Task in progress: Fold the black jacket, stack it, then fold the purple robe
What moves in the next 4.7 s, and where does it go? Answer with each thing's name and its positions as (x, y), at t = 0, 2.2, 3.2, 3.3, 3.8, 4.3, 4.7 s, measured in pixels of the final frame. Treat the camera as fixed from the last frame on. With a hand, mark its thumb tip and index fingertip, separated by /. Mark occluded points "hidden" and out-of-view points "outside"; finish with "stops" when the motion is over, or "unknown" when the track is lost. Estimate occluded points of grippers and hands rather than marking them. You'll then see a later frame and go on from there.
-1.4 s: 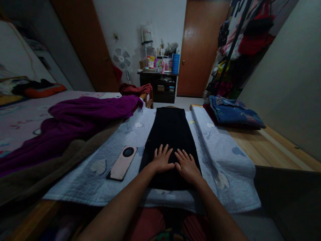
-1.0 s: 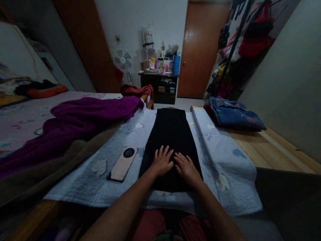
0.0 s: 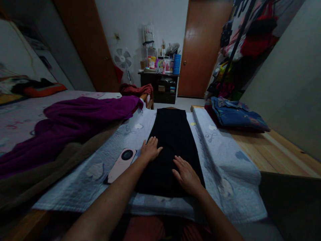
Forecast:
left hand: (162, 147)/(159, 140) (153, 134)/(152, 138) (156, 139)/(156, 137) (156, 138)/(156, 137) (147, 134)/(147, 135) (138, 136)/(138, 141) (135, 147)/(133, 143)

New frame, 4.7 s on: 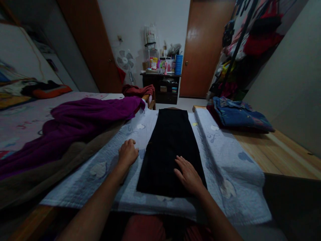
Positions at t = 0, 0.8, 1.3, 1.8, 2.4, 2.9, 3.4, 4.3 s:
left hand: (137, 147)/(135, 143) (155, 148)/(151, 139) (171, 168)/(173, 159) (174, 183)/(175, 164) (169, 169)/(174, 162) (177, 168)/(179, 168) (173, 164)/(175, 162) (177, 165)/(181, 157)
right hand: (175, 170)/(175, 160) (175, 170)/(175, 160) (176, 171)/(175, 162) (184, 191)/(182, 169) (183, 179)/(177, 168) (186, 169)/(182, 165) (183, 170)/(179, 165) (184, 168)/(179, 163)

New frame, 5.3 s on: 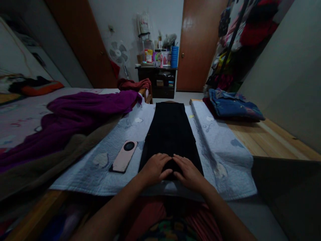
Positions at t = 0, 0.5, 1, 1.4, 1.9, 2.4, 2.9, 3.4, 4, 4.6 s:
black jacket: (171, 135) (171, 135) (171, 136) (171, 136) (171, 135) (170, 134) (170, 141) (170, 141) (168, 135) (172, 122)
left hand: (171, 172)/(173, 161) (165, 181)/(174, 160) (166, 175)/(170, 162) (165, 178)/(172, 163) (165, 173)/(172, 163) (164, 172)/(170, 164) (175, 134)/(179, 130) (180, 136)/(184, 130) (165, 129)/(169, 128) (155, 122)/(158, 108)
right hand: (177, 173)/(172, 158) (178, 180)/(172, 158) (177, 174)/(171, 158) (176, 178)/(171, 157) (175, 169)/(169, 157) (174, 167)/(168, 158) (175, 165)/(167, 155) (176, 162)/(169, 150) (184, 139)/(172, 130) (180, 113)/(176, 110)

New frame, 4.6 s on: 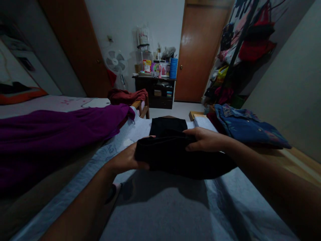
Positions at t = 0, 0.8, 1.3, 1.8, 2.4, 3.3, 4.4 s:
black jacket: (173, 151) (180, 159) (177, 156) (178, 158) (177, 129) (171, 130) (170, 129)
left hand: (149, 168)/(154, 136) (175, 168)/(159, 132) (173, 170)/(168, 150) (172, 173)/(167, 152) (172, 117)/(165, 105) (159, 117)/(154, 117) (163, 119)/(162, 114)
right hand: (188, 149)/(181, 142) (181, 158)/(176, 152) (207, 153)/(192, 136) (205, 188)/(195, 163) (197, 133)/(194, 128) (185, 126)/(185, 126) (176, 121)/(179, 115)

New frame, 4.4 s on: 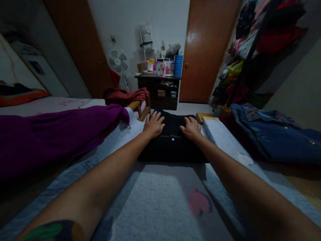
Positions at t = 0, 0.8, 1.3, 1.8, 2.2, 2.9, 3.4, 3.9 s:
black jacket: (173, 137) (173, 137) (173, 138) (174, 138) (179, 144) outside outside outside
left hand: (164, 124)/(164, 117) (164, 130)/(160, 122) (156, 133)/(154, 132) unknown
right hand: (181, 126)/(185, 118) (176, 135)/(178, 129) (192, 134)/(193, 137) (192, 134)/(192, 129) (206, 139)/(205, 129) outside outside outside

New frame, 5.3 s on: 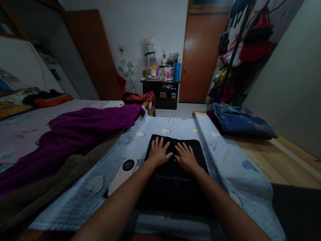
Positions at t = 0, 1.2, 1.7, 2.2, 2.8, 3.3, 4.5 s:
left hand: (172, 154)/(169, 143) (179, 179)/(179, 165) (186, 187)/(179, 165) (186, 187)/(179, 165) (178, 176)/(177, 162) (162, 157)/(161, 146) (171, 184)/(167, 168)
right hand: (175, 156)/(175, 147) (182, 176)/(179, 163) (186, 169)/(183, 158) (190, 167)/(186, 156) (184, 177)/(180, 166) (184, 177)/(180, 167) (173, 170)/(170, 160)

